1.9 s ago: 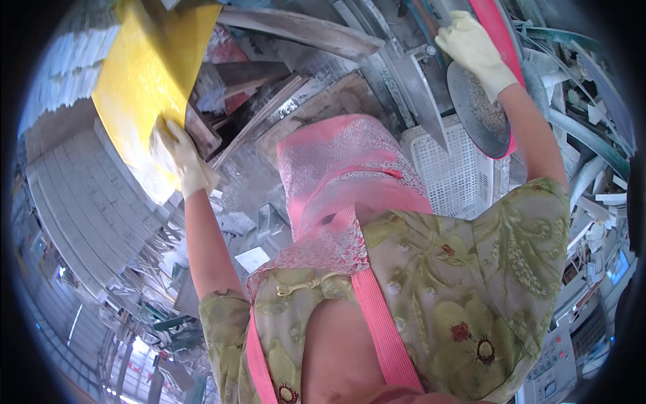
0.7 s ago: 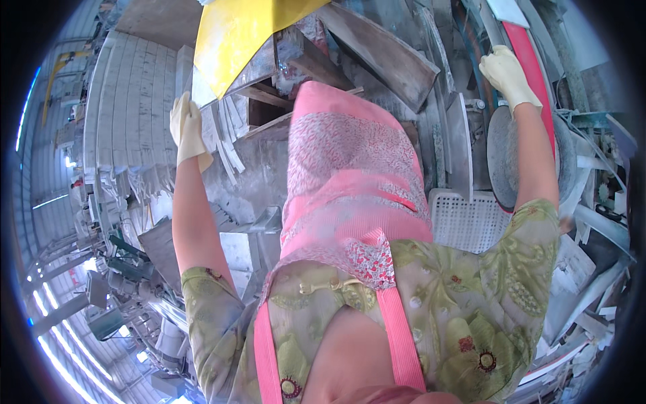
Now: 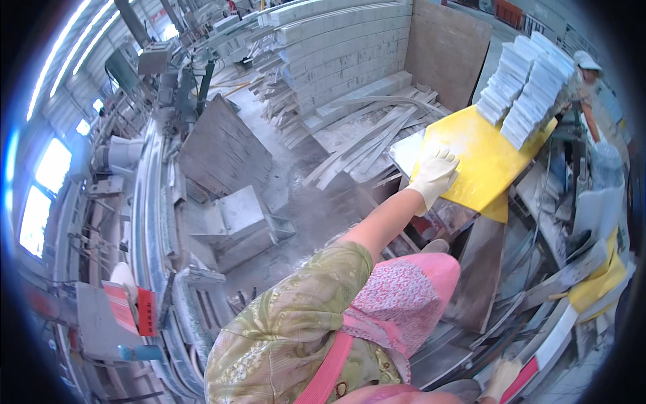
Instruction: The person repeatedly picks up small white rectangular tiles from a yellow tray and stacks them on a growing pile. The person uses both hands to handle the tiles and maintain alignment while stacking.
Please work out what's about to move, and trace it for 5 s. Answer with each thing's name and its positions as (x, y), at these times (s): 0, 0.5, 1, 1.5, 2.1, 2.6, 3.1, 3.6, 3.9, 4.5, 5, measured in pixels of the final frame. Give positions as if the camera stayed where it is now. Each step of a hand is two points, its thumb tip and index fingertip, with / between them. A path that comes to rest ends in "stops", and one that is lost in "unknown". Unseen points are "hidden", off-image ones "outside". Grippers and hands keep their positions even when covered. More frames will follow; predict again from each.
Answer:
left hand: (455, 173)/(454, 163) (451, 181)/(450, 172) (453, 182)/(450, 172) (452, 182)/(451, 172) (452, 182)/(449, 173) (452, 181)/(450, 174) (452, 180)/(450, 172) (444, 170)/(444, 159) stops
right hand: (504, 361)/(505, 365) (498, 368)/(502, 371) (493, 377)/(497, 378) (497, 372)/(497, 376) (499, 372)/(500, 376) (498, 369)/(499, 376) (497, 372)/(499, 377) (492, 369)/(494, 369) stops

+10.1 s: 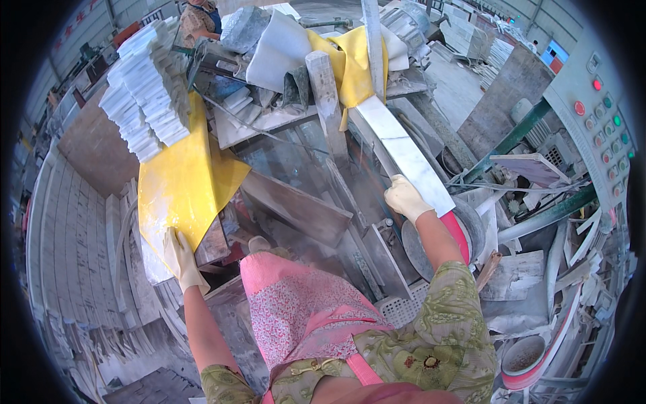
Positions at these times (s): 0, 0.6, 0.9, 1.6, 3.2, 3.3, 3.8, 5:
white marble tile: (439, 201) (439, 201) (439, 201) (439, 201) (412, 222) (406, 215) (388, 219) (161, 234)
right hand: (393, 197)/(396, 198) (394, 197)/(396, 195) (394, 197)/(395, 197) (394, 191)/(398, 190) (433, 206)/(437, 184) (427, 209)/(431, 182) (438, 197)/(442, 176) (200, 237)/(200, 221)

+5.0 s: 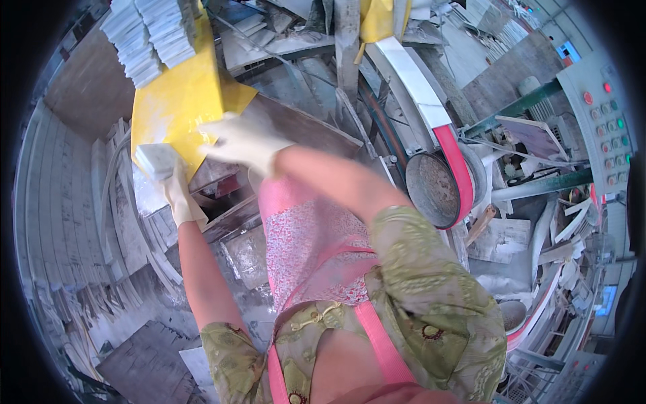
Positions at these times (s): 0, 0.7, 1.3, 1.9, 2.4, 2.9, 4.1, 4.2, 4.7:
white marble tile: (155, 161) (153, 163) (155, 166) (165, 152) (172, 144) (161, 150) (157, 150) (156, 150) (166, 145)
white marble tile: (435, 115) (431, 114) (416, 83) (301, 61) (165, 132) (159, 147) (167, 149) (166, 148) (171, 145)
left hand: (180, 159)/(168, 160) (167, 157)/(160, 158) (173, 162)/(161, 161) (187, 151)/(161, 149) (205, 152)/(158, 144) (196, 145)/(149, 157) (180, 150)/(146, 165) (180, 151)/(149, 166) (185, 148)/(164, 161)
right hand: (208, 151)/(207, 135) (429, 126)/(436, 104) (421, 97)/(418, 80) (315, 51)/(310, 51) (169, 136)/(176, 131) (192, 138)/(195, 113) (429, 115)/(433, 108) (421, 120)/(428, 107) (410, 134)/(404, 113)

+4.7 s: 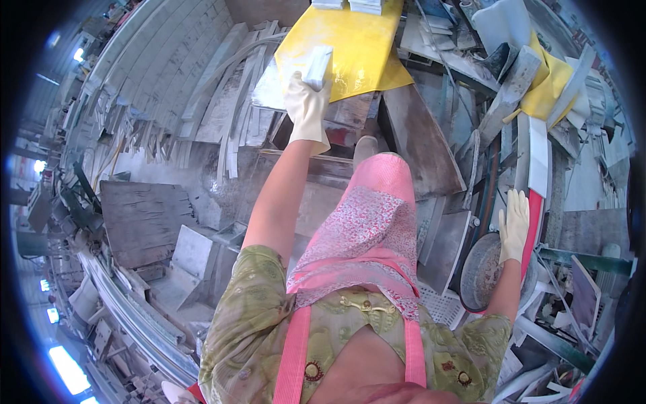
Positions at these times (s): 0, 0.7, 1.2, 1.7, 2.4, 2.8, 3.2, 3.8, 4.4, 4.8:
white marble tile: (315, 66) (305, 68) (296, 66) (295, 68) (290, 72) (302, 72) (311, 67) (311, 67) (300, 62) (296, 64)
white marble tile: (323, 68) (314, 71) (305, 72) (304, 76) (300, 79) (311, 71) (320, 66) (320, 67) (307, 66) (303, 68)
white marble tile: (538, 180) (538, 180) (538, 180) (536, 181) (540, 156) (553, 148) (406, 53) (330, 67) (315, 72) (310, 75)
left hand: (330, 80)/(304, 76) (322, 87)/(291, 79) (314, 84)/(297, 86) (315, 86)/(294, 82) (313, 87)/(291, 84) (322, 85)/(300, 92) (326, 86)/(299, 75) (340, 90)/(295, 75) (325, 82)/(297, 85) (320, 82)/(290, 86)
right hand: (506, 212)/(514, 191) (498, 211)/(500, 213) (533, 208)/(544, 197) (530, 195)/(542, 181) (538, 171)/(545, 155) (546, 153)/(555, 159) (421, 48)/(413, 48) (341, 65)/(352, 60) (532, 204)/(543, 204) (516, 194)/(529, 180)

